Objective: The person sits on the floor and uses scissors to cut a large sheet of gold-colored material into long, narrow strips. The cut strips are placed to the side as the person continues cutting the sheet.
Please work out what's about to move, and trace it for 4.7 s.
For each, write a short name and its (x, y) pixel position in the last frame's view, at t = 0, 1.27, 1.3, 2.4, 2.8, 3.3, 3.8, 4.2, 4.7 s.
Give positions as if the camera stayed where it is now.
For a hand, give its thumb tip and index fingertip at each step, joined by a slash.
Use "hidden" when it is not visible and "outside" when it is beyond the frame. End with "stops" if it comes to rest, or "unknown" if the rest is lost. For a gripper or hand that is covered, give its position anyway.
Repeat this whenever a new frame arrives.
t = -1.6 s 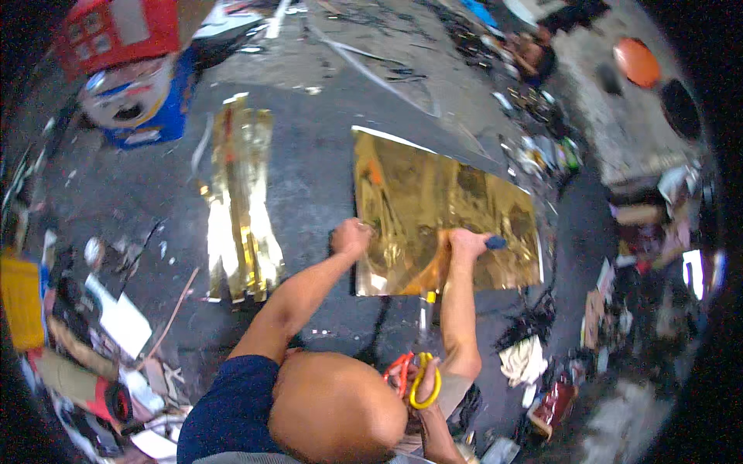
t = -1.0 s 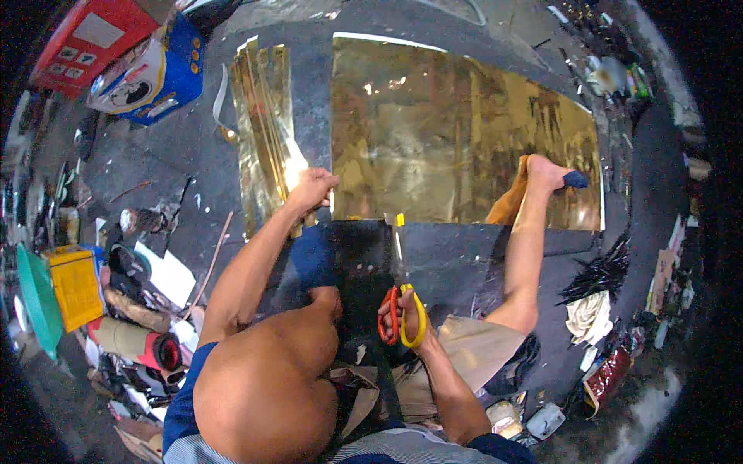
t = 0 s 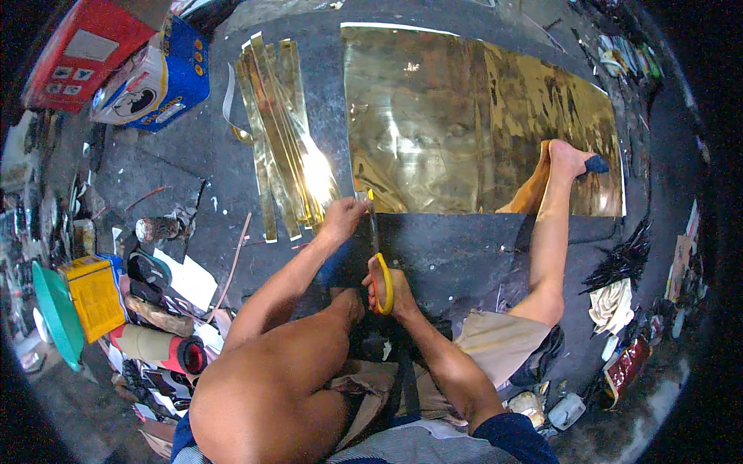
scissors with red and yellow handles: (378, 260) (376, 238) (377, 232) (363, 105) (351, 44) (409, 218) (389, 284) (391, 277) (393, 262)
narrow gold foil strip: hidden hidden hidden (355, 152) (344, 137) (294, 128) stops
left hand: (365, 199)/(360, 212) (368, 210)/(367, 221) (367, 208)/(367, 220) (360, 212)/(361, 225) (345, 238)/(348, 246) (371, 199)/(359, 185) (371, 186)/(366, 198) (370, 187)/(364, 198) (379, 208)/(377, 214)
right hand: (375, 258)/(368, 286) (369, 236)/(371, 268) (368, 229)/(371, 260) (355, 96)/(364, 133) (350, 32)/(353, 62) (420, 211)/(403, 244) (395, 283)/(376, 308) (395, 274)/(380, 303) (389, 264)/(380, 282)

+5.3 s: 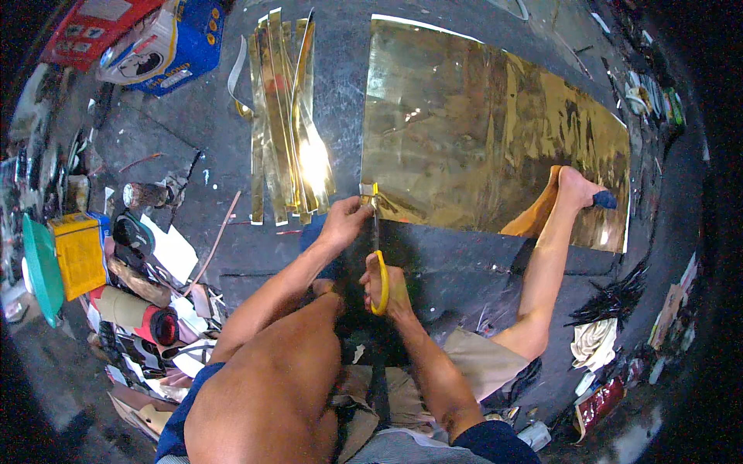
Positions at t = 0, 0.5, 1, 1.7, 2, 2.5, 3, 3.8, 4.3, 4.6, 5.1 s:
scissors with red and yellow handles: (378, 255) (381, 199) (384, 131) (383, 38) (402, 51) (409, 294) (388, 279) (390, 265) (392, 252) (394, 210) (395, 128)
large gold foil sheet: (490, 137) (493, 137) (501, 141) (501, 141) (501, 141) (501, 141) (502, 142) (498, 138) (497, 139) (501, 139) (509, 137)
narrow gold foil strip: hidden hidden (368, 146) (345, 107) (304, 119) stops
left hand: (370, 207)/(371, 211) (368, 203)/(371, 211) (369, 213)/(373, 218) (322, 224)/(321, 240) (293, 211)/(279, 198) (382, 192)/(369, 181) (379, 187)/(370, 198) (380, 212)/(378, 219) (383, 211)/(385, 216) (383, 206)/(387, 216) (384, 218)/(384, 224)
right hand: (376, 254)/(367, 285) (371, 200)/(367, 213) (370, 132)/(373, 153) (378, 20)/(376, 59) (405, 38)/(393, 76) (419, 289)/(386, 312) (395, 279)/(370, 302) (385, 265)/(377, 289) (389, 249)/(381, 279) (386, 209)/(382, 235) (386, 120)/(383, 155)

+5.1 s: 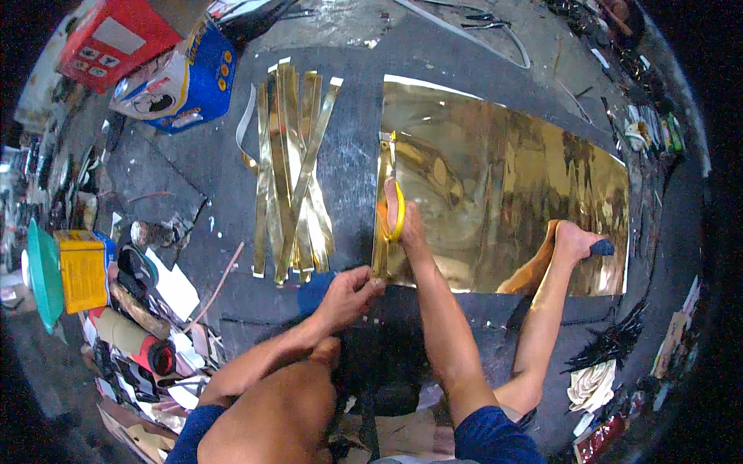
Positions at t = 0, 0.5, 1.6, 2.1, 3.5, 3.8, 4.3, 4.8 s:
scissors with red and yellow handles: (396, 190) (399, 114) (391, 355) (396, 329) (404, 280) (406, 226) (411, 111) (413, 101)
narrow gold foil strip: (381, 215) (372, 178) (325, 177) stops
narrow gold foil strip: hidden hidden hidden hidden hidden (392, 221) (392, 188) (332, 169)
left hand: (381, 280)/(381, 285) (354, 286)/(350, 295) (390, 249)/(382, 254) (392, 249)/(381, 257) (392, 279)/(397, 277) (395, 284)/(400, 287) (384, 300)/(387, 304) (320, 276)/(312, 268)
right hand: (387, 182)/(384, 215) (393, 91)/(389, 123) (393, 357)/(378, 361) (392, 332)/(379, 349) (391, 281)/(390, 298) (394, 222)/(396, 245) (402, 98)/(403, 136) (414, 86)/(405, 124)

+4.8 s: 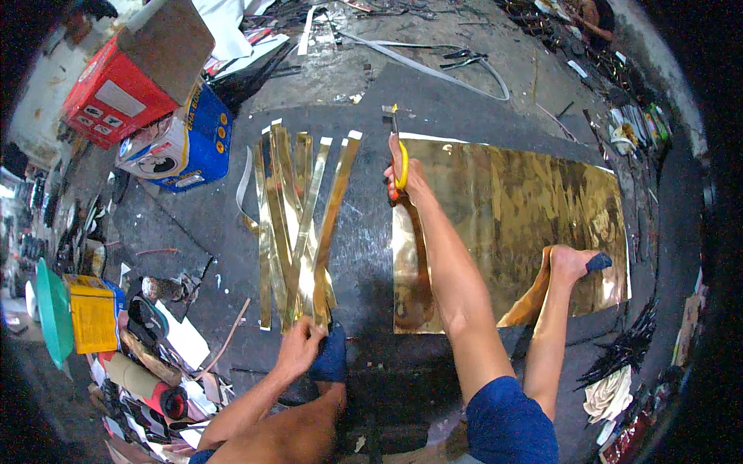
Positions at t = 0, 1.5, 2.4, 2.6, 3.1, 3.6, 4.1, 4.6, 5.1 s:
scissors with red and yellow handles: (398, 155) (410, 368) (414, 354) (414, 336) (413, 260) (409, 174) (409, 161) (433, 180) (491, 365)
narrow gold foil strip: hidden hidden hidden hidden (403, 273) (396, 240) (372, 226) (353, 219) hidden
left hand: (324, 328)/(316, 321) (405, 323)/(405, 330) (408, 323)/(409, 330) (409, 322)/(410, 330) (409, 331)/(413, 333) (395, 341)/(400, 341) (346, 329)/(341, 343) (321, 312)/(304, 287) (334, 239)/(333, 206)
right hand: (397, 141)/(393, 178) (406, 373)/(396, 387) (410, 355)/(404, 379) (410, 335)/(406, 359) (405, 253)/(401, 278) (403, 156)/(400, 180) (408, 144)/(403, 180) (445, 164)/(421, 192) (512, 366)/(464, 380)

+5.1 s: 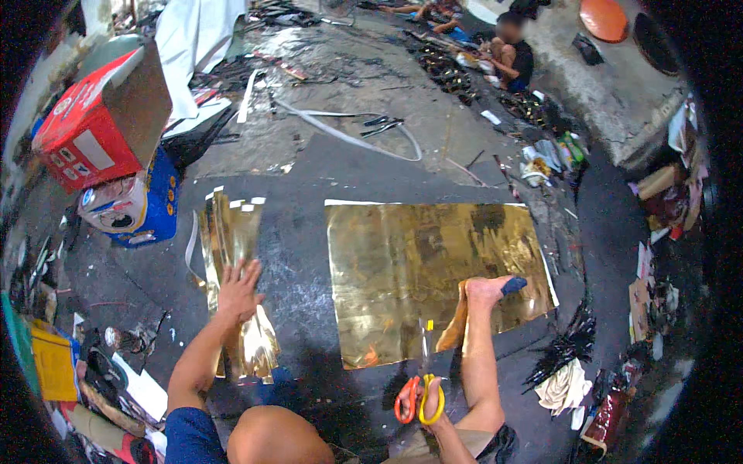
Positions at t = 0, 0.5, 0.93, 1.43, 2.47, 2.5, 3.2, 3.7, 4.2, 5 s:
scissors with red and yellow handles: (421, 380) (426, 420) (391, 423) (329, 434) (315, 412) (315, 411) (313, 402) (308, 373) (301, 329) (282, 229)
large gold foil sheet: (439, 276) (426, 277) (397, 285) (386, 295) (385, 290) (385, 289) (382, 285) (382, 283) (390, 279) (390, 279)
narrow gold foil strip: hidden hidden hidden hidden hidden hidden hidden hidden (288, 329) (265, 297)
left hand: (266, 295)/(262, 266) (342, 291)/(330, 292) (292, 295)/(292, 301) (292, 351)/(288, 358) (300, 372)/(296, 379) (299, 372)/(296, 379) (301, 370)/(301, 376) (298, 368)/(303, 374) (297, 373)/(301, 377) (266, 391)/(268, 400)
right hand: (441, 377)/(402, 398) (445, 419)/(403, 432) (403, 425)/(368, 437) (338, 430)/(321, 451) (310, 416)/(310, 433) (310, 415)/(311, 433) (306, 402)/(310, 426) (300, 374)/(305, 392) (291, 328)/(298, 346) (276, 215)/(280, 247)

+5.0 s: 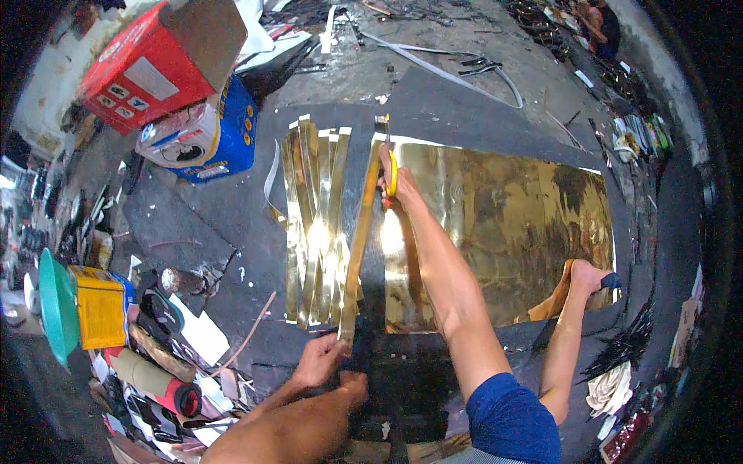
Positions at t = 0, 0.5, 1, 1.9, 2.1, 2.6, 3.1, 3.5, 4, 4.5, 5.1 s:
scissors with red and yellow handles: (389, 164) (429, 293) (401, 395) (405, 371) (407, 369) (408, 345) (405, 287) (405, 203) (402, 164) (439, 317) (415, 383)
narrow gold foil strip: (361, 238) (336, 243) stops
narrow gold foil strip: hidden hidden hidden hidden hidden hidden (393, 283) (396, 262) (372, 230) (347, 246) (347, 246)
left hand: (345, 344)/(345, 354) (383, 316)/(373, 296) (391, 304)/(386, 311) (397, 326)/(392, 336) (397, 326)/(396, 333) (401, 328)/(402, 332) (400, 332)/(401, 337) (398, 348)/(400, 352) (356, 346)/(356, 351) (396, 311)/(392, 304) (401, 305)/(395, 315)
right hand: (384, 148)/(383, 184) (441, 284)/(415, 308) (408, 396)/(388, 415) (397, 374)/(392, 392) (403, 373)/(395, 392) (407, 344)/(399, 369) (395, 293)/(395, 305) (396, 189)/(395, 222) (400, 150)/(396, 186) (448, 311)/(422, 332) (414, 384)/(401, 399)

